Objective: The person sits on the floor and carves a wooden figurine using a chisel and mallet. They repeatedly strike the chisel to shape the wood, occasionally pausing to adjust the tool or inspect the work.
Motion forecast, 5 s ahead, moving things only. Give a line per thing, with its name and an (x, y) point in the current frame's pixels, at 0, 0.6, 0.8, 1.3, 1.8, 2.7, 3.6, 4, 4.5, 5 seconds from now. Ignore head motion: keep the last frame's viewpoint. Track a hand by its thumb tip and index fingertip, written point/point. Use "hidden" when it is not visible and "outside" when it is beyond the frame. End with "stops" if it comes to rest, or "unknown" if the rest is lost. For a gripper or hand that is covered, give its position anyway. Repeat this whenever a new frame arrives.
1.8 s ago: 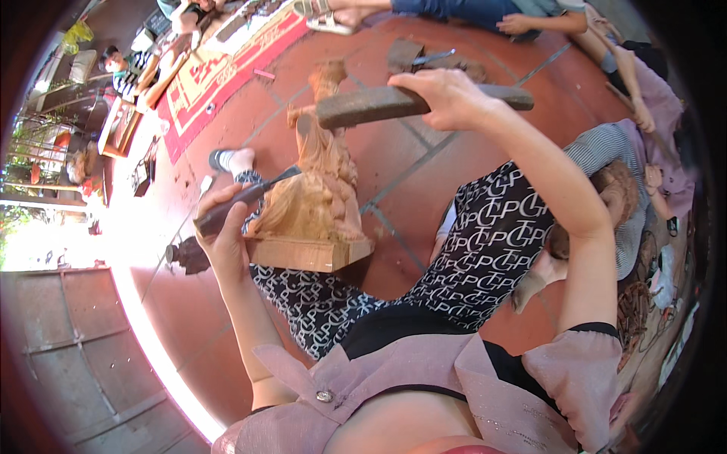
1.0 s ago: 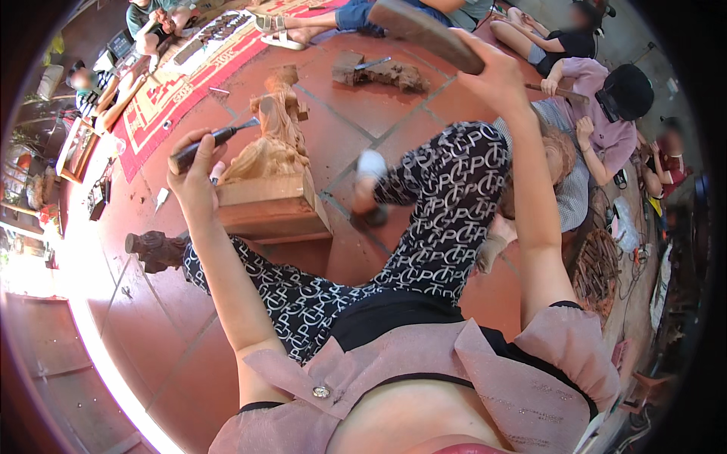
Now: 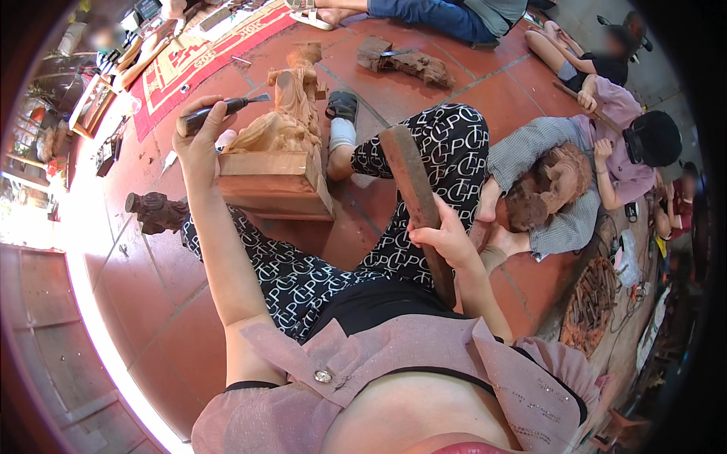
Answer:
dark-handled chisel: (226, 107) (227, 110) (226, 111) (221, 113) (230, 116) (264, 107) (262, 130) (258, 127) (253, 124) (248, 121)
long wooden bar mallet: (423, 210) (406, 218) (395, 221) (385, 228) (391, 222) (393, 115) (357, 84) (346, 86) (363, 64) (352, 70)
left hand: (219, 103)/(215, 98) (223, 109)/(219, 101) (225, 108)/(221, 101) (213, 115)/(210, 106) (204, 108)/(205, 106) (280, 108)/(274, 97) (268, 126)/(261, 107) (255, 127)/(247, 113) (282, 113)/(276, 95) (271, 116)/(267, 99)
right hand: (411, 234)/(409, 198) (396, 244)/(392, 204) (390, 242)/(384, 208) (382, 241)/(367, 220) (389, 225)/(375, 212) (391, 153)/(382, 88) (380, 86)/(327, 39) (381, 93)/(324, 37) (384, 76)/(323, 24) (369, 81)/(311, 29)

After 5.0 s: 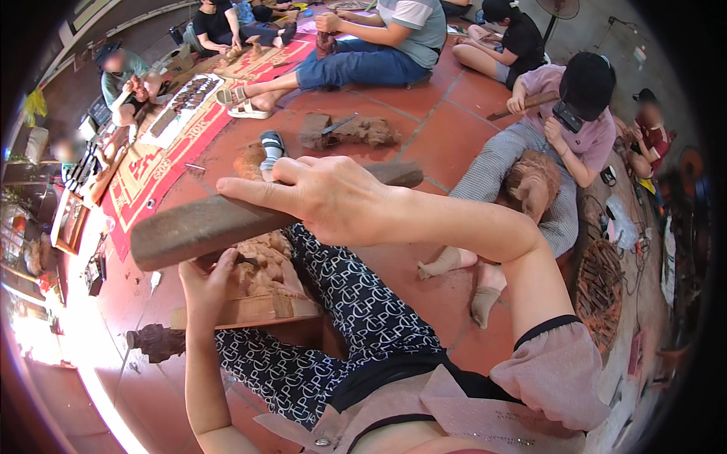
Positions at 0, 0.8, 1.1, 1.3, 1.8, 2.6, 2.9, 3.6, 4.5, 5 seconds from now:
dark-handled chisel: (210, 260) (209, 258) (211, 253) (201, 250) (212, 246) (256, 217) (266, 210) (277, 213) (209, 232) (234, 227)
long wooden bar mallet: (278, 209) (292, 211) (353, 208) (343, 236) (372, 244) (381, 241) (383, 238) (372, 212) (361, 291) (360, 295)
left hand: (229, 250)/(220, 234) (232, 259)/(221, 244) (212, 256)/(195, 242) (196, 252)/(183, 234) (219, 251)/(205, 223) (267, 224)/(264, 206) (273, 218)/(273, 192) (282, 224)/(295, 193) (216, 234)/(208, 215) (223, 164)/(224, 180)
right hand: (300, 207)/(225, 186) (322, 220)/(269, 175) (334, 246)/(340, 201) (340, 273)/(343, 244) (350, 275)/(352, 248) (355, 280)/(356, 251) (358, 285)/(361, 250) (369, 249)/(372, 217) (363, 316)/(352, 294) (361, 317)/(351, 295)

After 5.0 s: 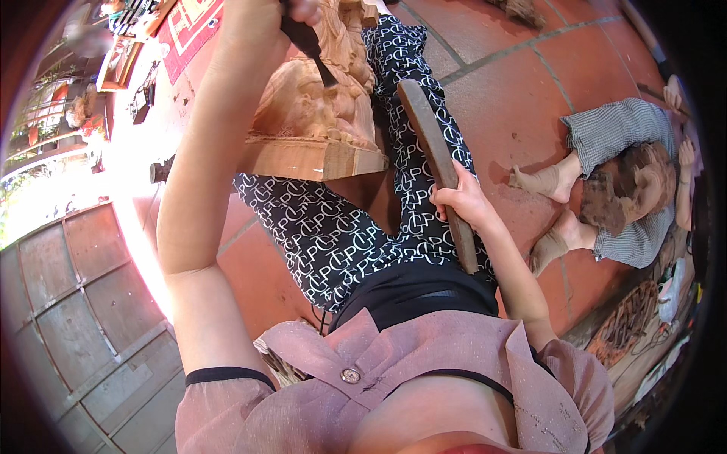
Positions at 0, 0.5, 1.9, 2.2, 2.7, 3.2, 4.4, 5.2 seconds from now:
dark-handled chisel: (300, 34) (377, 58) (406, 65) (359, 51) (402, 50) (397, 46) (390, 44) (289, 25)
long wooden bar mallet: (442, 170) (448, 172) (479, 127) (508, 132) (519, 129) (498, 133) (508, 138) (452, 183)
left hand: outside (432, 77)/(399, 79) (433, 95)/(433, 85) (428, 17)/(397, 30) (420, 78)/(413, 79) (449, 54)/(428, 66) (436, 73)/(386, 66) outside/(293, 1)
right hand: (433, 198)/(431, 165) (437, 195)/(434, 169) (482, 169)/(505, 128) (489, 173)/(510, 130) (485, 165)/(512, 124) (485, 174)/(505, 132) (478, 177)/(506, 136) (442, 202)/(439, 169)

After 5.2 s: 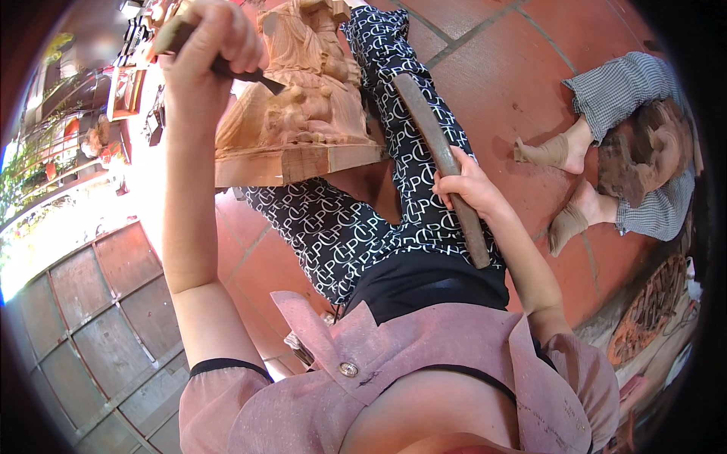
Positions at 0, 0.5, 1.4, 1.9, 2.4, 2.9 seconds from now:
dark-handled chisel: (218, 61) (255, 60) (289, 60) (264, 52) (289, 52) (294, 57)
long wooden bar mallet: (446, 165) (445, 156) outside (443, 17) (441, 5) (437, 3)
left hand: (203, 13)/(216, 39) outside/(253, 17) outside/(297, 12) outside/(262, 9) outside outside/(318, 3)
right hand: (437, 186)/(432, 152) (435, 184)/(432, 147) (449, 23)/outside (448, 50)/outside (467, 42)/outside (460, 26)/outside

